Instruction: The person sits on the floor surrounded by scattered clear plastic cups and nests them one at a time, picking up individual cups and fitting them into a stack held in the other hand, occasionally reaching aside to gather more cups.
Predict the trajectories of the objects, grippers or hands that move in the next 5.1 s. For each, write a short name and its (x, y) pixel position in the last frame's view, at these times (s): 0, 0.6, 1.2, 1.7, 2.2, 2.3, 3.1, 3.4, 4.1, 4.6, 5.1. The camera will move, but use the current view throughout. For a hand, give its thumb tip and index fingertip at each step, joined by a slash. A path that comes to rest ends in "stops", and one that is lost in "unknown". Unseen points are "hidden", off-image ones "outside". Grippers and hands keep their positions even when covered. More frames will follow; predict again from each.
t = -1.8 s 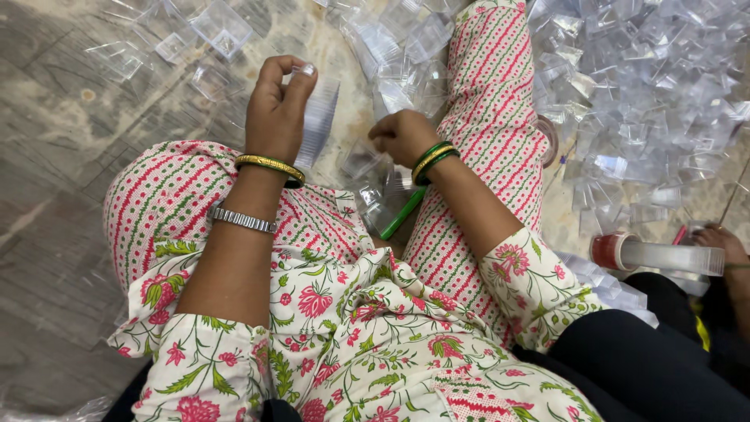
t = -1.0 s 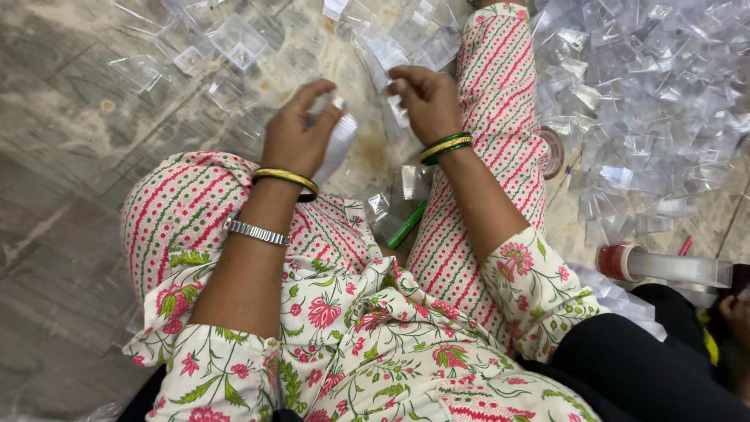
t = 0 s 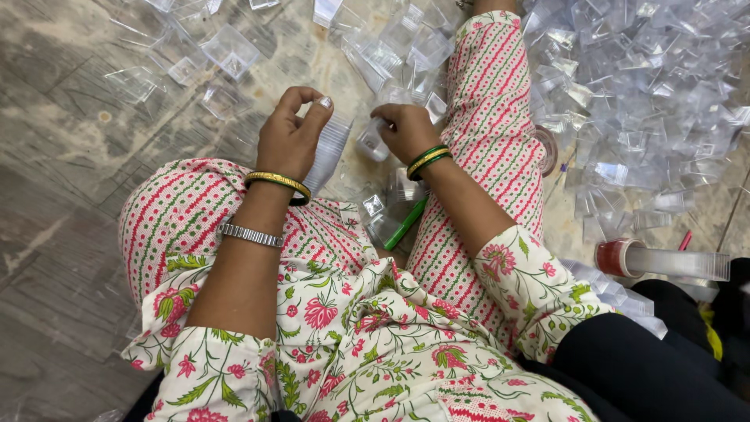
stack of clear plastic cups: (327, 152) (339, 161) (348, 158) (351, 153) (343, 150) (338, 140) (397, 134) (432, 142) hidden hidden hidden
clear plastic cup: (375, 140) (372, 116) (369, 129) (373, 123) hidden hidden hidden hidden hidden hidden hidden
left hand: (327, 104)/(322, 102) (348, 131)/(340, 106) (357, 143)/(354, 105) (356, 140)/(354, 107) (345, 114)/(347, 95) (328, 102)/(340, 93) (234, 78)/(280, 74) (227, 84)/(272, 89) (247, 85)/(277, 92) (260, 98)/(269, 96) (263, 98)/(274, 97)
right hand: (381, 125)/(374, 108) (387, 120)/(381, 107) (385, 130)/(378, 120) (393, 118)/(383, 113) (394, 99)/(390, 96) (395, 95)/(390, 92) (426, 79)/(380, 72) (458, 88)/(397, 72) (514, 227)/(520, 207) (512, 244)/(526, 223) (536, 279)/(552, 266)

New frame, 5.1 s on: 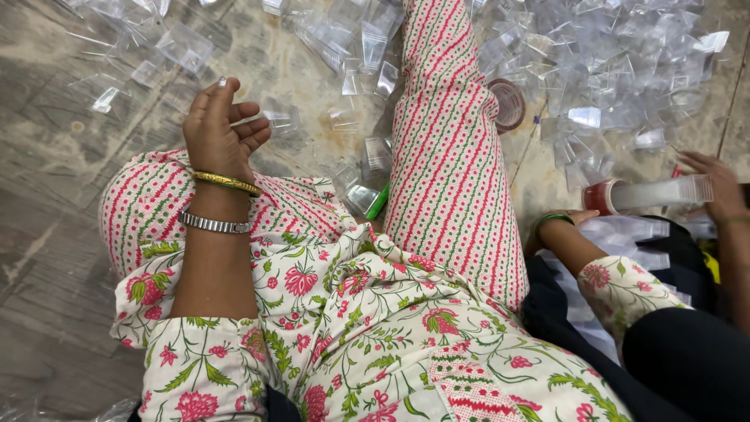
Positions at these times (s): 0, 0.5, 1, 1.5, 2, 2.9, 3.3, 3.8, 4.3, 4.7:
stack of clear plastic cups: hidden hidden (310, 56) (305, 79) (311, 98) (311, 107) (307, 112) (271, 108) (234, 102) (228, 103)
left hand: (223, 84)/(235, 84) (243, 81)/(247, 84) (255, 86)/(259, 89) (289, 98)/(271, 73) (322, 127)/(313, 72) (321, 115)/(302, 92) (321, 115)/(312, 76) (259, 66)/(249, 70) (193, 62)/(205, 74) (182, 62)/(196, 77)
right hand: (531, 234)/(545, 220) (507, 129)/(513, 126) (332, 59)/(307, 34) (314, 71)/(317, 70) (365, 58)/(350, 70) (345, 90)/(336, 84) (344, 95)/(339, 88) (363, 105)/(365, 104) (331, 113)/(326, 102) (287, 144)/(281, 134)

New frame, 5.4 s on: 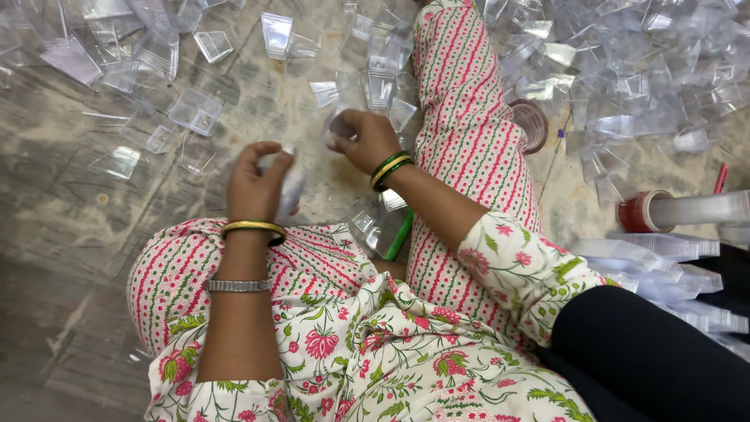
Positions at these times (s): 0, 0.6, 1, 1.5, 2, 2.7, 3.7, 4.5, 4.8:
stack of clear plastic cups: (287, 188) (293, 179) (283, 176) (284, 178) (287, 177) (286, 176) (272, 164) (255, 161) (243, 160)
clear plastic cup: hidden hidden (314, 121) (314, 121) (314, 121) (314, 121) (306, 117) (326, 117) (338, 116)
left hand: (290, 151)/(277, 147) (287, 139)/(288, 142) (265, 137)/(269, 136) (272, 138)/(271, 138) (275, 137)/(273, 138) (274, 134)/(272, 136) (269, 136)/(248, 122) (232, 130)/(216, 124) (213, 133)/(197, 127)
right hand: (328, 139)/(334, 126) (364, 86)/(368, 72) (383, 85)/(379, 78) (340, 143)/(331, 125) (370, 137)/(382, 133) (352, 135)/(360, 126) (321, 118)/(303, 99) (322, 133)/(311, 116) (294, 164)/(286, 160)

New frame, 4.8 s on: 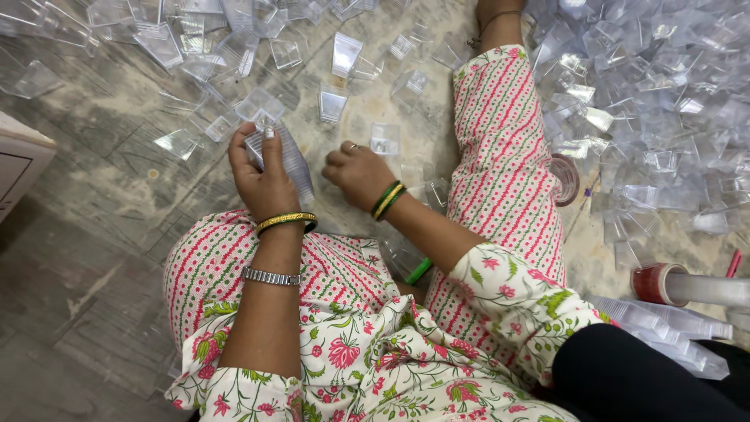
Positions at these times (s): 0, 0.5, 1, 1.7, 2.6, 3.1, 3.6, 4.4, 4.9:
stack of clear plastic cups: (288, 164) (330, 187) (343, 177) (317, 172) (344, 190) (346, 176) (359, 191) (447, 193) (449, 192)
left hand: (268, 135)/(253, 125) (329, 149)/(322, 148) (343, 151)/(327, 134) (292, 132)/(291, 124) (342, 156)/(332, 149) (325, 142)/(334, 131) (340, 146)/(356, 143) (252, 148)/(291, 143) (308, 159)/(329, 154)
right hand: (333, 176)/(327, 171) (383, 151)/(378, 139) (358, 71)/(357, 38) (400, 115)/(406, 91) (397, 120)/(395, 118) (368, 135)/(357, 119) (378, 142)/(369, 138) (474, 146)/(419, 128) (488, 154)/(445, 129)

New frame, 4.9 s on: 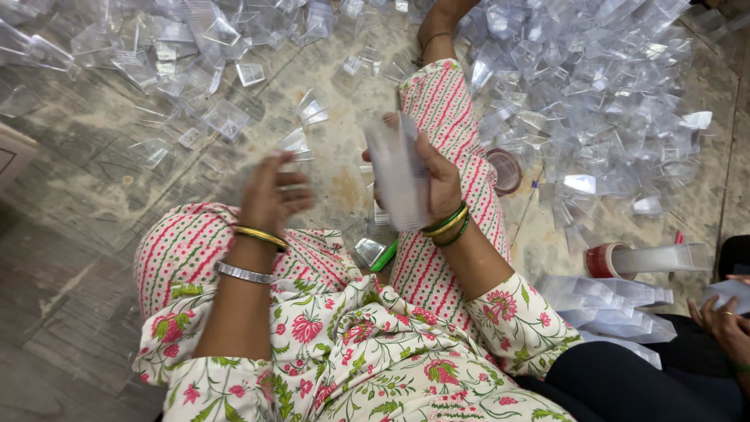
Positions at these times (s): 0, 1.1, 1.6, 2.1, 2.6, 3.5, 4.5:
stack of clear plastic cups: (398, 173) (358, 183) (361, 182) (363, 184) (364, 182) (322, 202) (348, 176)
left hand: (274, 157)/(295, 156) (357, 209)/(342, 161) (364, 206)/(349, 162) (364, 207)/(349, 165) (365, 205)/(344, 171) (340, 182)/(314, 171) (358, 188)/(336, 139)
right hand: (426, 136)/(390, 120) (380, 180)/(371, 145) (379, 175)/(373, 148) (381, 177)/(377, 147) (382, 175)/(374, 149) (509, 130)/(540, 112) (374, 121)/(349, 136)

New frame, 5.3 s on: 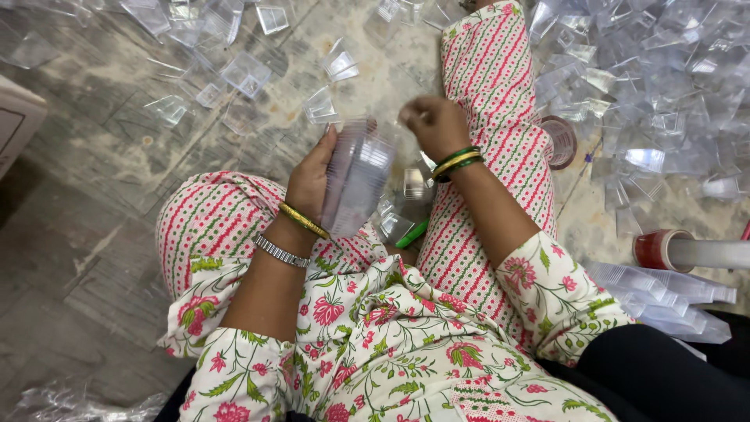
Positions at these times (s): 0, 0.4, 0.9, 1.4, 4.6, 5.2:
stack of clear plastic cups: (356, 178) (363, 184) (554, 64) hidden hidden hidden
left hand: (329, 128)/(366, 124) (350, 142)/(363, 117) (318, 132)/(334, 103) (276, 110)/(291, 105) (245, 127)/(240, 118) (255, 130)/(248, 121)
right hand: (410, 122)/(407, 114) (406, 132)/(385, 125) (508, 106)/(590, 40) (553, 262)/(546, 238) unknown

